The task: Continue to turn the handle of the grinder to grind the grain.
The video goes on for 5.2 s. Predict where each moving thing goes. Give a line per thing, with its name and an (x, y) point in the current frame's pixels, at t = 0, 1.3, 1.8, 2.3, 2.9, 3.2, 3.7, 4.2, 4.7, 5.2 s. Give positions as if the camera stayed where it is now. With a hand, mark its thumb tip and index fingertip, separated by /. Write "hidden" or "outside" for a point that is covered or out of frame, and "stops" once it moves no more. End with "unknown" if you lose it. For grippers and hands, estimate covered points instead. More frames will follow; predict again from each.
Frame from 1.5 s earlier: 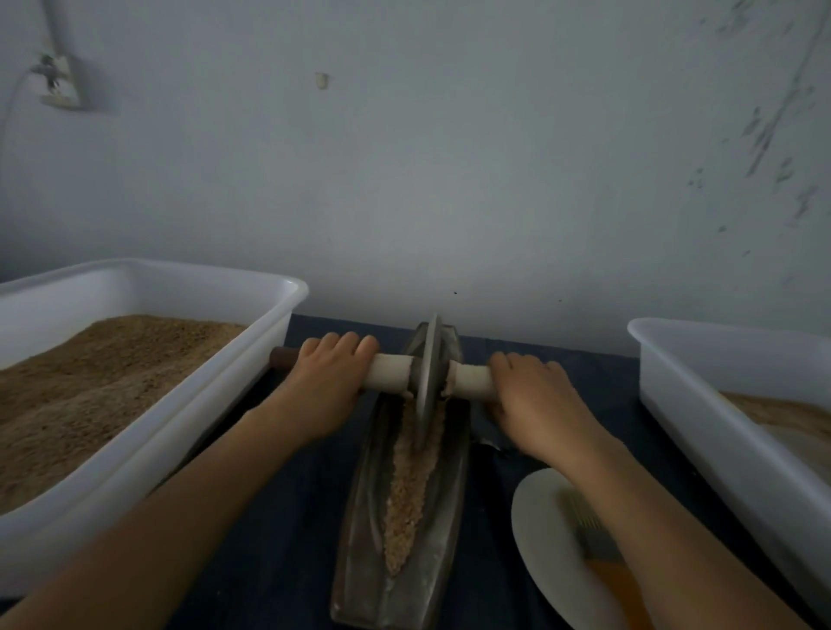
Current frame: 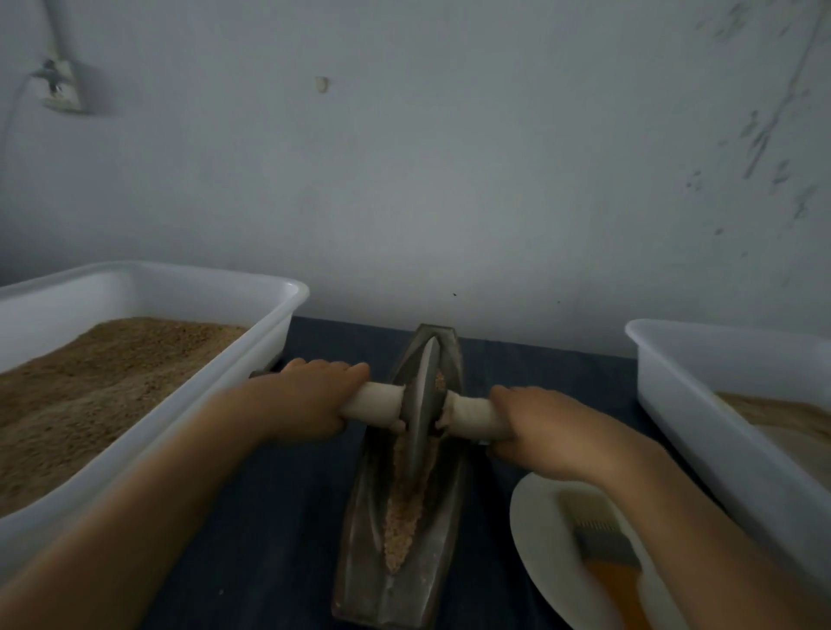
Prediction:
metal grinding wheel with wrapped wooden handle: (423, 409) (419, 443) (427, 381) (418, 424) (425, 389) (429, 383) (415, 436) (428, 379) (417, 435) (430, 381)
left hand: (358, 421)/(376, 388) (338, 457)/(359, 424) (370, 381)/(377, 354) (343, 441)/(367, 409) (362, 393)/(375, 365) (367, 384)/(380, 352) (335, 453)/(361, 424) (366, 382)/(377, 355) (336, 451)/(362, 422) (366, 381)/(378, 351)
right hand: (480, 437)/(484, 412) (486, 482)/(493, 459) (485, 396)/(487, 377) (476, 455)/(482, 429) (477, 404)/(485, 388) (484, 399)/(487, 382) (481, 471)/(486, 445) (487, 393)/(486, 375) (483, 472)/(493, 450) (484, 396)/(488, 379)

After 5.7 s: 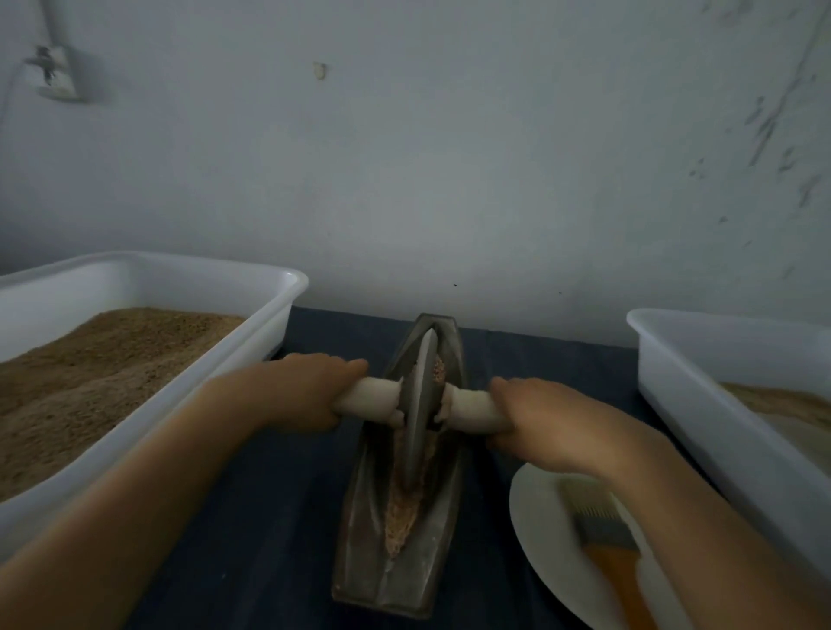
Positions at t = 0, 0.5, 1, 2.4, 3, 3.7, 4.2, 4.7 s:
metal grinding wheel with wrapped wooden handle: (421, 405) (419, 399) (428, 378) (418, 423) (433, 361) (414, 422) (427, 365) (411, 430)
left hand: (349, 420)/(372, 386) (345, 415)/(365, 387) (366, 381)/(377, 349) (336, 440)/(367, 413) (370, 360)/(380, 334) (339, 440)/(363, 417) (371, 371)/(380, 342) (333, 451)/(362, 423)
right hand: (480, 427)/(485, 406) (477, 420)/(482, 401) (483, 395)/(488, 377) (482, 458)/(492, 439) (487, 376)/(489, 359) (482, 463)/(490, 443) (490, 379)/(486, 360) (481, 471)/(491, 449)

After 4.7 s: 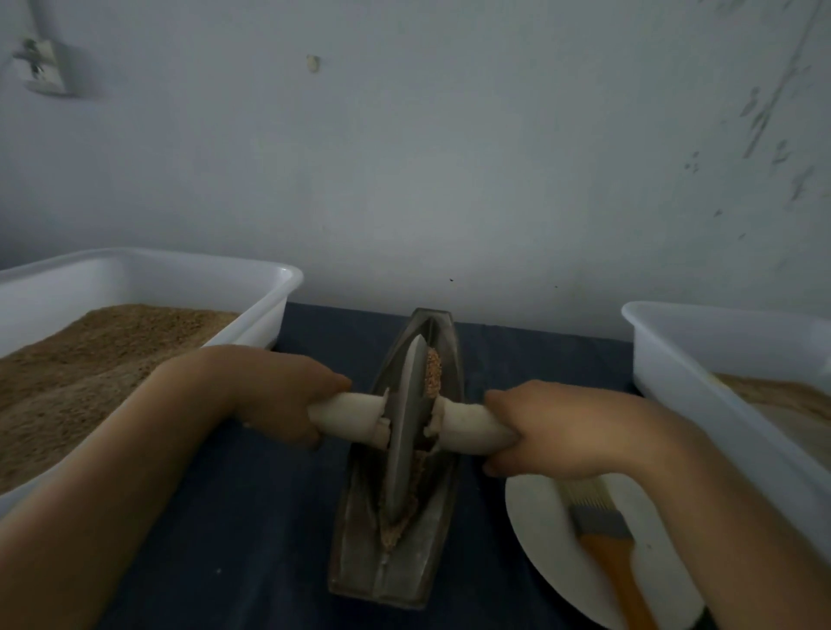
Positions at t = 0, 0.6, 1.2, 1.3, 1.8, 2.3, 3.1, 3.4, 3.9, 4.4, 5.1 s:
metal grinding wheel with wrapped wooden handle: (408, 423) (425, 362) (414, 426) (412, 418) (422, 366) (409, 419) (421, 386) (412, 422) (427, 363) (410, 415) (430, 357)
left hand: (329, 445)/(358, 418) (366, 366)/(374, 336) (333, 443)/(357, 417) (334, 437)/(358, 414) (365, 370)/(375, 338) (331, 437)/(361, 412) (352, 399)/(369, 370) (332, 441)/(359, 417) (365, 366)/(374, 336) (333, 437)/(362, 409) (367, 358)/(377, 329)
right hand: (477, 463)/(487, 442) (480, 375)/(482, 356) (482, 473)/(489, 452) (477, 463)/(485, 441) (478, 380)/(482, 363) (479, 458)/(490, 444) (480, 407)/(484, 388) (481, 463)/(489, 447) (477, 377)/(483, 357) (481, 448)/(487, 432) (481, 372)/(485, 357)

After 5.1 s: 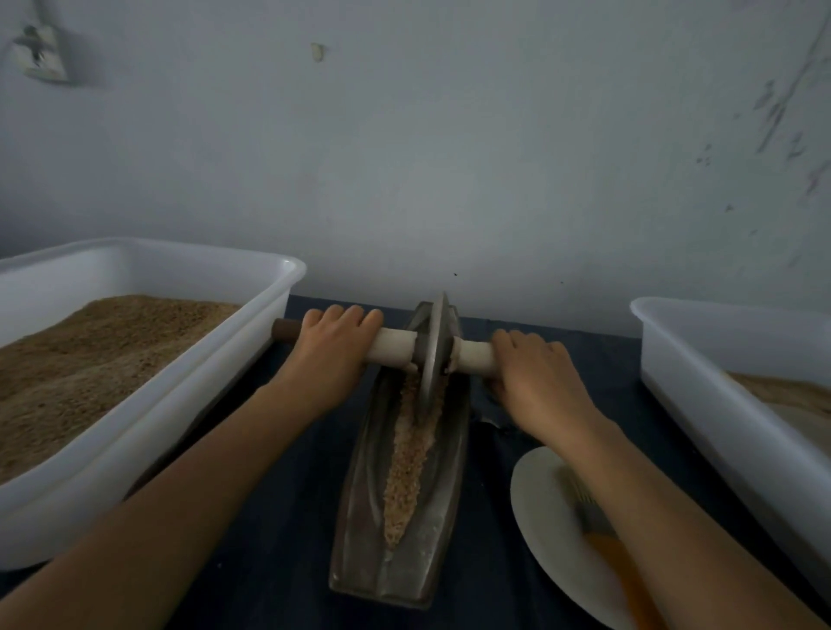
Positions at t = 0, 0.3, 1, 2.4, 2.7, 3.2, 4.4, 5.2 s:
metal grinding wheel with wrapped wooden handle: (435, 352) (420, 391) (427, 359) (425, 379) (415, 415) (431, 360) (428, 360) (424, 375)
left hand: (371, 352)/(381, 323) (349, 405)/(371, 374) (363, 365)/(371, 336) (356, 390)/(373, 360) (330, 435)/(363, 408) (366, 365)/(375, 333) (369, 361)/(372, 337) (354, 386)/(368, 360)
right hand: (487, 368)/(491, 353) (486, 417)/(486, 394) (483, 374)/(487, 355) (483, 400)/(486, 381) (485, 457)/(493, 439) (482, 376)/(487, 358) (483, 372)/(487, 355) (482, 392)/(489, 379)

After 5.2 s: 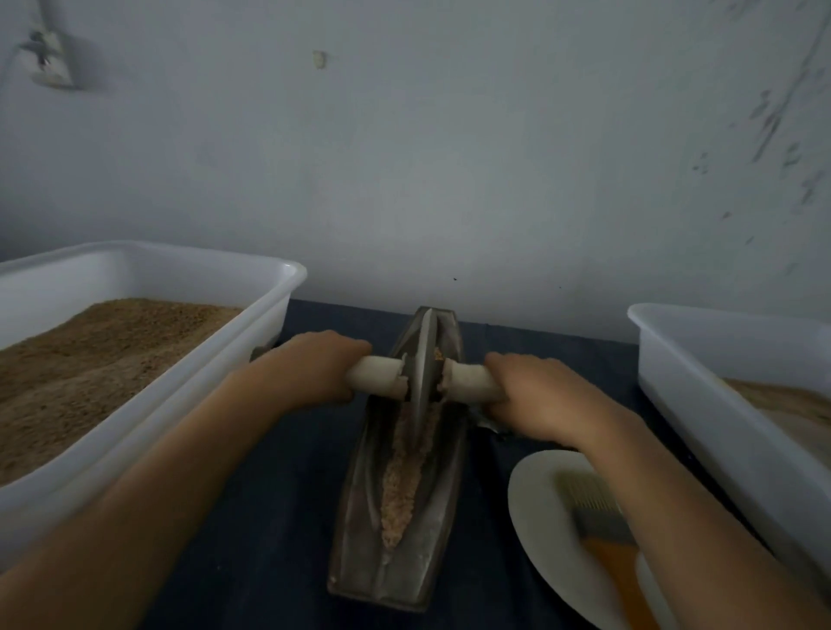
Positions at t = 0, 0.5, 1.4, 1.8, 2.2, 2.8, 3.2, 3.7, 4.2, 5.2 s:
metal grinding wheel with wrapped wooden handle: (423, 379) (421, 398) (424, 368) (417, 421) (426, 369) (419, 419) (424, 379) (422, 392) (423, 388) (423, 395)
left hand: (354, 389)/(367, 363) (344, 413)/(361, 383) (363, 375)/(364, 351) (322, 444)/(339, 419) (364, 372)/(367, 350) (328, 440)/(344, 411) (358, 386)/(366, 363) (347, 409)/(362, 378) (350, 403)/(364, 376) (357, 412)/(365, 384)
right hand: (480, 396)/(487, 383) (483, 428)/(487, 410) (485, 381)/(483, 363) (484, 468)/(490, 448) (484, 388)/(487, 368) (484, 462)/(491, 443) (481, 400)/(488, 385) (482, 420)/(490, 404) (481, 417)/(489, 400) (476, 432)/(487, 412)

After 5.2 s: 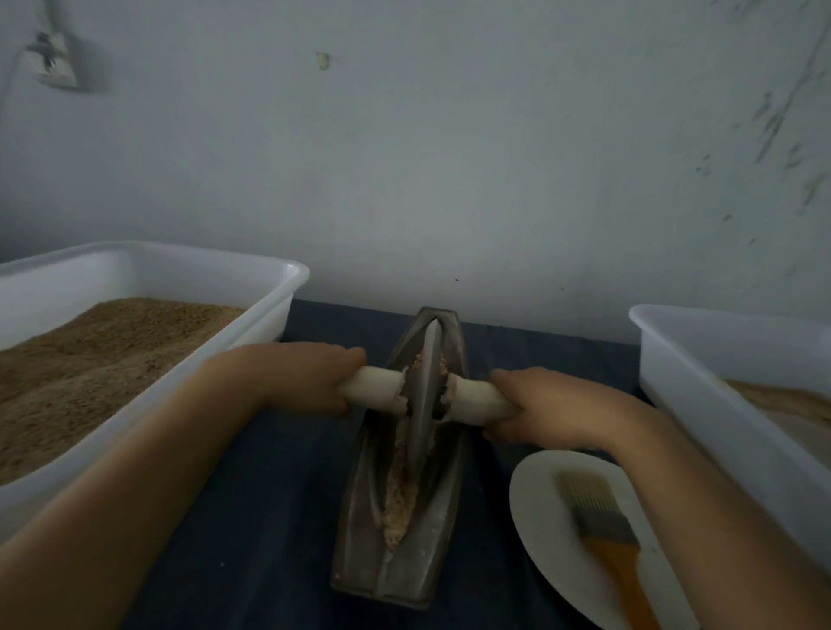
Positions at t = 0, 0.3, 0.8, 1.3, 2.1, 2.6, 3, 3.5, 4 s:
metal grinding wheel with wrapped wooden handle: (425, 395) (429, 360) (420, 419) (431, 360) (420, 395) (426, 375) (418, 416) (431, 360) (417, 419)
left hand: (359, 412)/(367, 384) (382, 366)/(378, 338) (344, 436)/(356, 405) (379, 364)/(377, 337) (353, 418)/(364, 389) (371, 380)/(377, 346) (346, 435)/(364, 402) (378, 362)/(381, 333) (343, 437)/(362, 404)
right hand: (478, 432)/(488, 412) (486, 375)/(488, 353) (484, 464)/(491, 443) (478, 378)/(487, 359) (477, 423)/(488, 403) (480, 396)/(486, 377) (480, 461)/(490, 440) (484, 378)/(489, 360) (481, 468)/(491, 446)

